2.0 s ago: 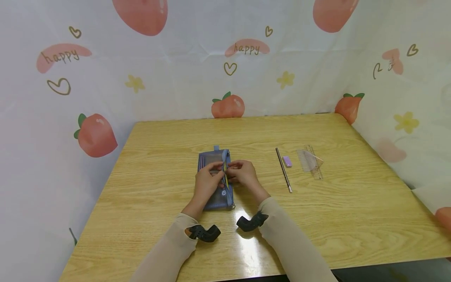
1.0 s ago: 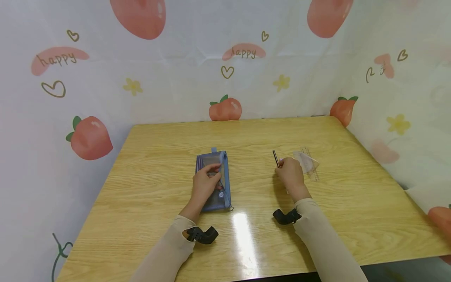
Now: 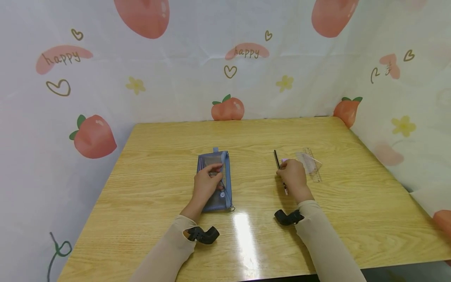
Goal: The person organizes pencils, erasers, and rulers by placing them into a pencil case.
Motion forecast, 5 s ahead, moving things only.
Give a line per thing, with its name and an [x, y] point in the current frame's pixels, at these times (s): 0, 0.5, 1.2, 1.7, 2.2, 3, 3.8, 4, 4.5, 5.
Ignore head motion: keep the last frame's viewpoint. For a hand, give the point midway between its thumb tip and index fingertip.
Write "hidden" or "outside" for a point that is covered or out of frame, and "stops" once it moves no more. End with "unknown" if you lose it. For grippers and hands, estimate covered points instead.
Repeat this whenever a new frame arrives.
black pencil: [280, 172] [273, 170] [267, 169] [260, 170] [249, 172] [235, 176] [232, 178] [231, 178] [230, 180] [227, 179]
right hand: [278, 170] [273, 167] [267, 166] [260, 167] [248, 170] [234, 174] [230, 177] [230, 176] [228, 176] [225, 175]

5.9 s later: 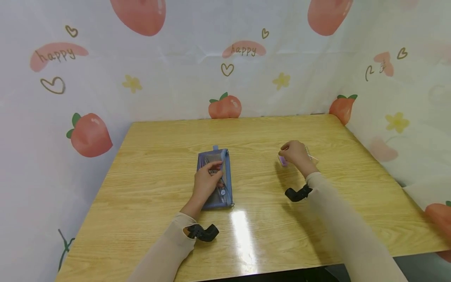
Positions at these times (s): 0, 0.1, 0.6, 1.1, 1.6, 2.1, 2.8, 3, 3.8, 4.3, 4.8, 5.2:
purple eraser: [283, 161] [283, 161] [283, 159] [280, 159] [278, 160] [274, 161] [268, 162] [265, 162] [255, 160] [249, 159] [241, 161] [234, 162]
right hand: [278, 152] [282, 154] [283, 159] [280, 159] [279, 158] [274, 158] [268, 158] [265, 159] [254, 158] [249, 157] [241, 158] [234, 160]

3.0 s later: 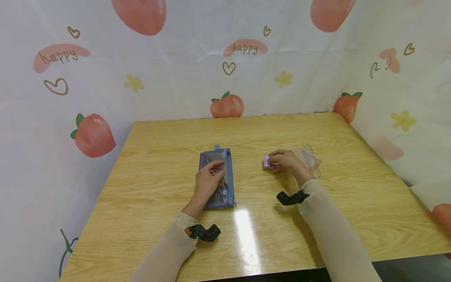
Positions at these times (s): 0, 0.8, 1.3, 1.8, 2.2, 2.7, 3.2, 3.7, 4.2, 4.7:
purple eraser: [267, 161] [257, 160] [251, 159] [243, 160] [235, 162] [230, 164] [227, 166] stops
right hand: [267, 158] [256, 157] [251, 157] [243, 158] [235, 160] [229, 162] [226, 163] [228, 162] [282, 147] [307, 155]

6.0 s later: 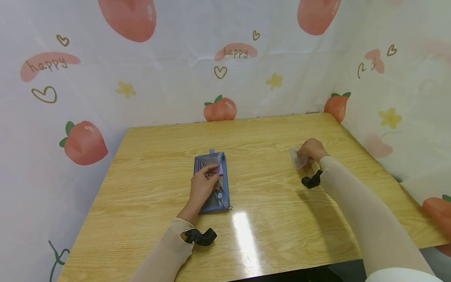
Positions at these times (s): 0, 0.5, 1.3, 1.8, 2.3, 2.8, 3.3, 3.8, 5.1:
translucent plastic protractor: [299, 159] [298, 159] [288, 162] [280, 162] [271, 162] [263, 162] [254, 164] [242, 167] [222, 177]
right hand: [300, 156] [300, 154] [290, 154] [283, 154] [274, 154] [267, 155] [259, 158] [246, 160] [224, 172]

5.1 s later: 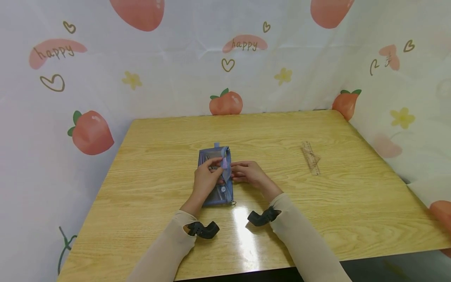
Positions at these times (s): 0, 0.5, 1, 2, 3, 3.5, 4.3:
right hand: [229, 167] [224, 167] [256, 155] [314, 155] [317, 153] stops

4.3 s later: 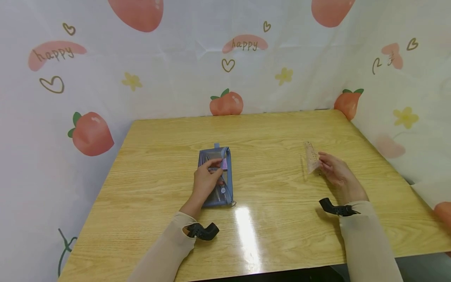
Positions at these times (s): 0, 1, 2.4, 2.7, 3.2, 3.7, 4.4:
clear triangular set square: [313, 160] [283, 161] [256, 167] [252, 168] [245, 170] [239, 171] [234, 173]
right hand: [321, 155] [292, 159] [264, 163] [260, 164] [253, 164] [247, 166] [240, 168]

